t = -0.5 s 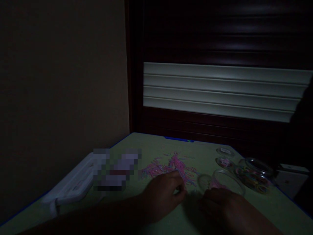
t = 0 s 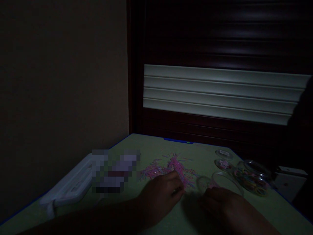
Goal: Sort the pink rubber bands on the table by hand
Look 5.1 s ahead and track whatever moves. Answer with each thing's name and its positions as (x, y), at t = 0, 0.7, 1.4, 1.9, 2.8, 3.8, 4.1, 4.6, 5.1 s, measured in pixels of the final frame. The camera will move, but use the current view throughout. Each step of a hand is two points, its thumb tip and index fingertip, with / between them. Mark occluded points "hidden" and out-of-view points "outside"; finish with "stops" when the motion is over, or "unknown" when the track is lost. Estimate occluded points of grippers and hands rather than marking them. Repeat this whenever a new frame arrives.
small yellowish rubber band: hidden (189, 190) hidden hidden hidden (221, 177) (220, 178) hidden hidden
left hand: (182, 192)/(183, 195) (184, 194)/(186, 198) (186, 201)/(189, 205) (185, 203)/(189, 207) (186, 203)/(190, 205) (183, 194)/(186, 198) (179, 188)/(183, 190) (179, 188)/(183, 190) (183, 200)/(186, 203)
right hand: (213, 209)/(204, 216) (214, 200)/(208, 209) (209, 206)/(202, 212) (217, 207)/(206, 214) (217, 204)/(205, 211) (246, 189)/(227, 175) (244, 188)/(227, 176) (243, 189)/(226, 180) (217, 198)/(208, 203)

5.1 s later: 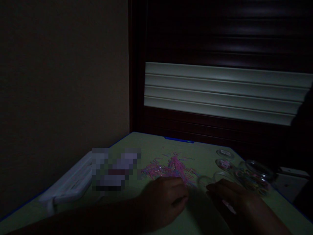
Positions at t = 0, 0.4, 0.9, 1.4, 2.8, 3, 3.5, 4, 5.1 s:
small dark rubber band: hidden hidden hidden hidden hidden hidden hidden (195, 190) (222, 174)
left hand: (184, 199)/(187, 203) (186, 205)/(186, 207) (188, 213)/(186, 207) (186, 205)/(183, 207) (183, 194)/(188, 200) (182, 193)/(188, 198) (182, 197)/(188, 199) (185, 195)/(189, 199) (186, 200)/(186, 204)
right hand: (219, 198)/(209, 203) (215, 204)/(210, 216) (218, 207)/(206, 213) (213, 206)/(205, 210) (212, 200)/(205, 206) (213, 200)/(199, 199) (215, 207)/(198, 204) (215, 205)/(202, 207) (244, 187)/(226, 174)

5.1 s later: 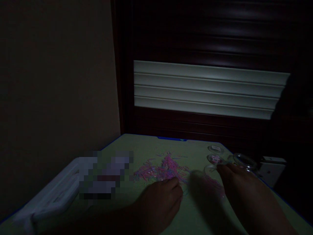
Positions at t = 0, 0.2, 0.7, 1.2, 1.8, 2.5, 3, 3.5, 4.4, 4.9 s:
left hand: (179, 198)/(180, 202) (179, 199)/(180, 203) (179, 199)/(180, 203) (179, 198)/(180, 201) (179, 199)/(180, 201) (183, 201)/(184, 198) (183, 195)/(182, 206) (179, 192)/(181, 201) (178, 189)/(184, 191) (182, 187)/(186, 191)
right hand: (231, 180)/(215, 169) (232, 180)/(217, 172) (231, 182)/(215, 173) (231, 181)/(215, 173) (207, 190)/(197, 193) (208, 191)/(199, 196) (207, 190)/(200, 197) (206, 191)/(199, 197) (204, 187)/(200, 195) (207, 186)/(195, 188)

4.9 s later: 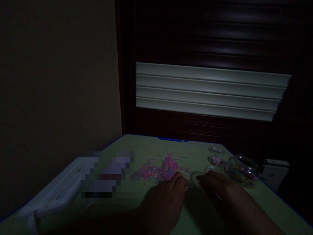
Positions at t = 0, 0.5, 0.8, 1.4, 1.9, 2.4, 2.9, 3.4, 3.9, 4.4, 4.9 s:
left hand: (182, 188)/(187, 192) (185, 192)/(187, 196) (184, 192)/(188, 196) (185, 191)/(189, 195) (184, 193)/(190, 196) (185, 193)/(190, 197) (182, 194)/(186, 198) (180, 193)/(182, 198) (160, 182)/(169, 180) (162, 184)/(170, 184) (170, 190)/(177, 189)
right hand: (207, 187)/(196, 188) (210, 194)/(195, 195) (209, 192)/(199, 197) (215, 186)/(206, 189) (232, 180)/(216, 167) (232, 182)/(216, 172) (210, 191)/(204, 198) (207, 201)/(200, 206) stops

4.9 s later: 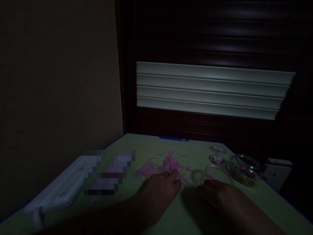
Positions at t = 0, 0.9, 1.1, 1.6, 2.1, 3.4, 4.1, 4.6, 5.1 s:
small pink rubber band: hidden hidden hidden (189, 185) (192, 188) hidden (217, 169) (215, 173) hidden
left hand: (171, 188)/(178, 187) (176, 189)/(182, 190) (175, 188)/(181, 189) (184, 189)/(187, 193) (187, 195)/(189, 199) stops
right hand: (207, 198)/(200, 203) (208, 198)/(199, 202) (209, 197)/(201, 202) (210, 197)/(200, 199) (207, 195)/(200, 202) (211, 188)/(204, 195) (232, 179)/(219, 173) (233, 180)/(219, 178) (229, 178)/(216, 175)

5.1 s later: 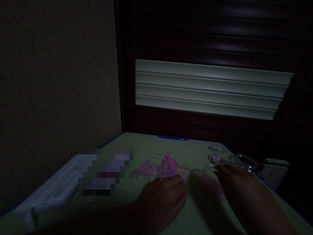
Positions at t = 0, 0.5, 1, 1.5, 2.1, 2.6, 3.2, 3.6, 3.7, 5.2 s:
left hand: (184, 194)/(186, 199) (179, 193)/(181, 196) (172, 184)/(174, 185) (171, 185)/(173, 185) (171, 188)/(174, 186) (171, 188)/(174, 188) (183, 194)/(188, 196) (189, 187)/(191, 187) (190, 191)/(192, 189) (192, 198)/(195, 195)
right hand: (226, 177)/(214, 174) (207, 189)/(197, 193) (206, 189)/(197, 193) (205, 189)/(198, 195) (205, 191)/(198, 195) (206, 191)/(198, 195) (206, 185)/(201, 191) (207, 184)/(205, 192) (206, 184)/(202, 190) (211, 192)/(201, 196)

